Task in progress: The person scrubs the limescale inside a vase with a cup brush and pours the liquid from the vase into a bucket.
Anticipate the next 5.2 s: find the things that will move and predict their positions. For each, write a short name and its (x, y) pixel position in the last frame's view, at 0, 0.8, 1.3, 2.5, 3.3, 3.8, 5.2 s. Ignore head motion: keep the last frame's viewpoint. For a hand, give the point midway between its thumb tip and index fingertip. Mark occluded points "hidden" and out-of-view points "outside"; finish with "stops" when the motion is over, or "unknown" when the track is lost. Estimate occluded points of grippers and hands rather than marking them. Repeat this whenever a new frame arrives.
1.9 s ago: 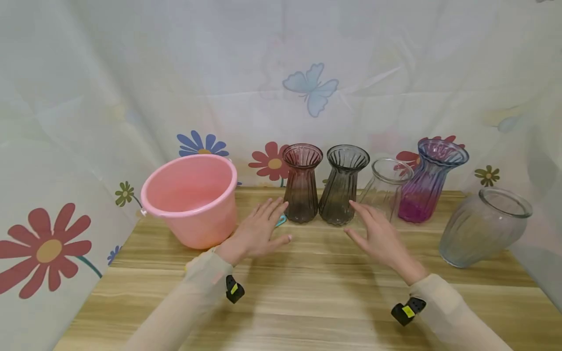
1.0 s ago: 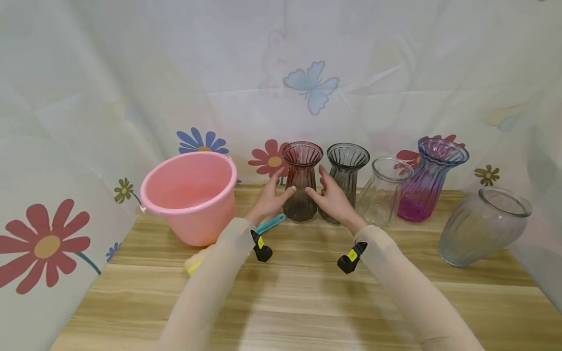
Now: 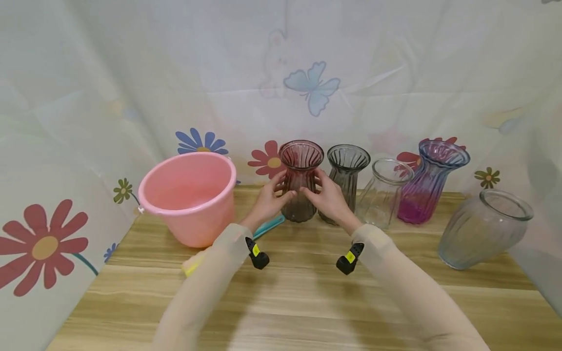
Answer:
reddish-brown ribbed glass vase: (300, 182) (311, 225) (316, 238) stops
yellow sponge cup brush with teal handle: (234, 244) (234, 244) (234, 244) (234, 243) (235, 240) (244, 231) (228, 151)
left hand: (296, 180) (309, 219) (312, 232) (288, 218) (289, 220) (293, 199) (156, 120)
right hand: (309, 178) (325, 218) (327, 227) (326, 241) stops

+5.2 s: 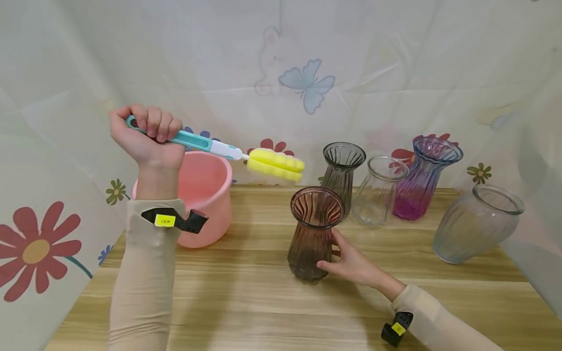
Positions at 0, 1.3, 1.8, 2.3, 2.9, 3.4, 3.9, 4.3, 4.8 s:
yellow sponge cup brush with teal handle: (224, 150) (299, 171) (309, 179) (314, 217) (313, 224) (315, 221) (316, 194) (314, 215) (313, 225)
left hand: (150, 120) (288, 111) (307, 124) (324, 168) (324, 178) (329, 171) (328, 135) (326, 164) (323, 180)

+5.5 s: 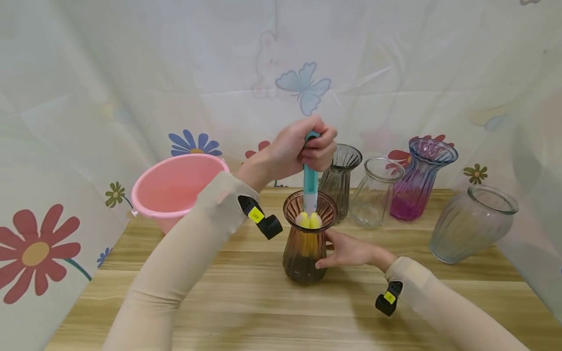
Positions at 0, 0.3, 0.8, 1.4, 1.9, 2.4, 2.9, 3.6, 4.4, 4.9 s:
yellow sponge cup brush with teal handle: (310, 198) (310, 201) (310, 227) (308, 226) (306, 194) (306, 219) (305, 225) (304, 197) (308, 224) (306, 225)
left hand: (320, 142) (318, 145) (322, 183) (318, 181) (314, 135) (313, 171) (313, 181) (312, 139) (320, 178) (316, 177)

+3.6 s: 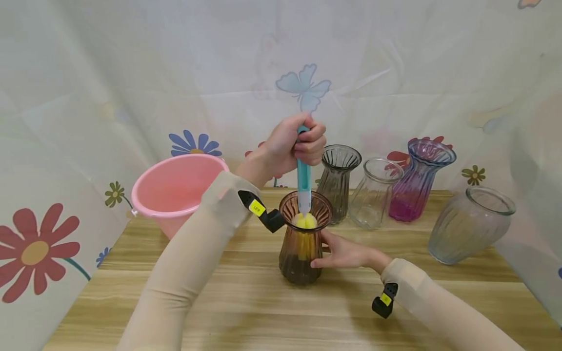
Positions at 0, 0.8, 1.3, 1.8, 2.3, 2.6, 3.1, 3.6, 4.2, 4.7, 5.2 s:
yellow sponge cup brush with teal handle: (304, 197) (308, 224) (306, 225) (306, 205) (308, 217) (306, 225) (306, 225) (307, 217) (303, 199) (304, 225) (304, 226)
left hand: (312, 139) (320, 178) (316, 177) (317, 148) (320, 163) (319, 178) (319, 178) (320, 162) (311, 146) (316, 180) (314, 179)

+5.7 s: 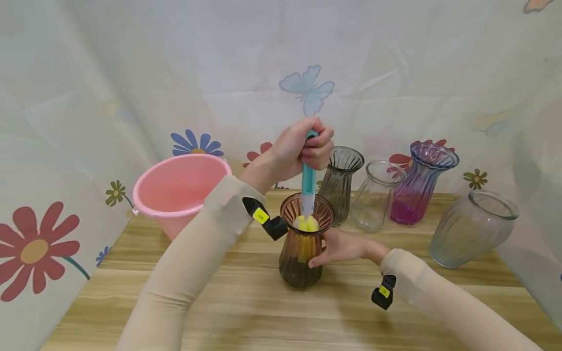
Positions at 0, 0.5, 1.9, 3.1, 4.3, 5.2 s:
yellow sponge cup brush with teal handle: (307, 200) (308, 223) (301, 199) (284, 181) (188, 169) (224, 228)
left hand: (319, 144) (319, 173) (300, 143) (261, 121) (86, 118) (265, 178)

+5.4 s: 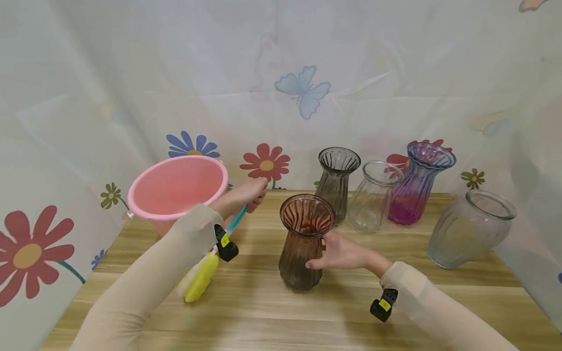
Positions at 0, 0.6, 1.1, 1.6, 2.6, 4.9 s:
reddish-brown ribbed glass vase: (304, 244) (303, 244) (304, 243) (304, 244) (303, 244) (252, 149)
left hand: (269, 188) (268, 197) (268, 209) (268, 213) (187, 168) (148, 181)
right hand: (306, 244) (306, 243) (307, 243) (307, 244) (308, 242) (253, 149)

